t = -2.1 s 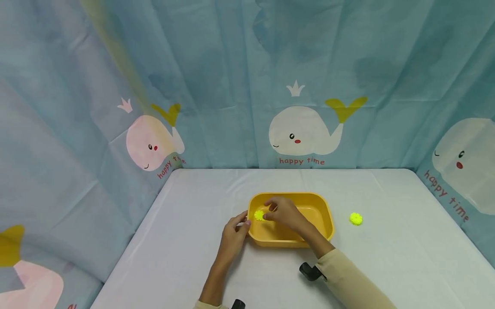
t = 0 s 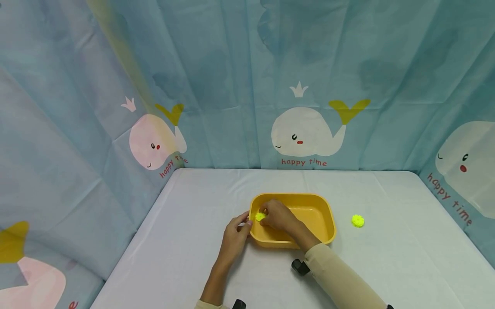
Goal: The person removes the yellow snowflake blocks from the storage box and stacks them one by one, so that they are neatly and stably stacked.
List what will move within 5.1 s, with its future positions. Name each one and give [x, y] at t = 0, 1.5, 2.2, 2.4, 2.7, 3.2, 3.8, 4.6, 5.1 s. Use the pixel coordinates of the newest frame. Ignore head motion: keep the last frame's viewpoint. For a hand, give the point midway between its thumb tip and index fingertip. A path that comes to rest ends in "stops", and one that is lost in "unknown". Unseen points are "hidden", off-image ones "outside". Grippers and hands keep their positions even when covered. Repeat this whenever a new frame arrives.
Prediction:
yellow snowflake block: [261, 215] [292, 208] [329, 208] [338, 207] [349, 209] [361, 212] [361, 217] [358, 219] [358, 220]
right hand: [255, 221] [288, 212] [326, 210] [334, 209] [345, 211] [358, 215] [359, 219] stops

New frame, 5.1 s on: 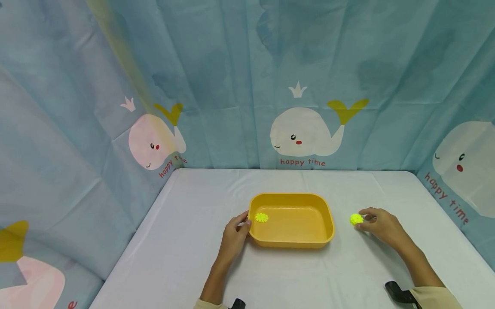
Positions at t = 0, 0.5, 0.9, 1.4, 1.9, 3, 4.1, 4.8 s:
right hand: [357, 222] [358, 213] [345, 204] [317, 204] [291, 209] [263, 213] [259, 220] [257, 221]

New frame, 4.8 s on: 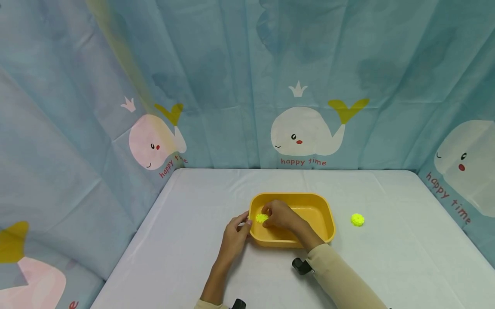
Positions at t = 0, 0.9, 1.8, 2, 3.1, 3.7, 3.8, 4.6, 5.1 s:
yellow snowflake block: [261, 218] [261, 218] [261, 218] [264, 215] [312, 207] [351, 208] [357, 209] [359, 217] [358, 218]
right hand: [258, 221] [255, 223] [257, 223] [259, 220] [310, 213] [349, 213] [354, 214] [358, 221] [358, 223]

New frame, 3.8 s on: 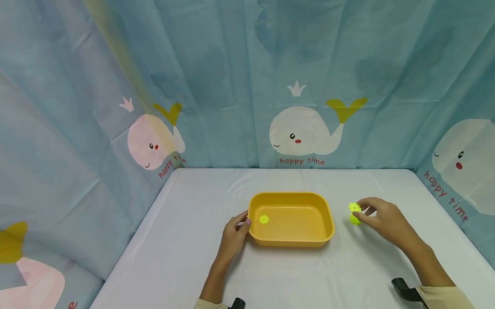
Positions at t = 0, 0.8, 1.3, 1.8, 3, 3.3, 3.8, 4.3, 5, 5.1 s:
right hand: [353, 213] [357, 219] [356, 221] [356, 221] [341, 205] [328, 203] [294, 208] [272, 214] [260, 221] [259, 220]

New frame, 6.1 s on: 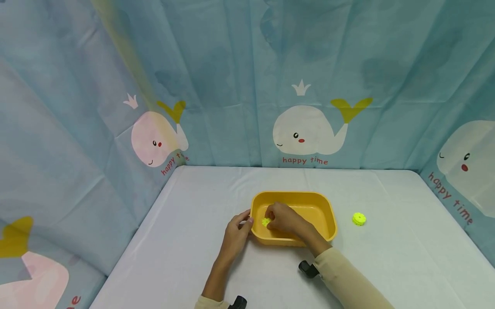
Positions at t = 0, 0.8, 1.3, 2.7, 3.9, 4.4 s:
yellow snowflake block: [266, 221] [268, 221] [272, 221] [336, 209] [363, 214] [361, 216]
right hand: [262, 226] [263, 224] [271, 221] [336, 207] [367, 213] [366, 214]

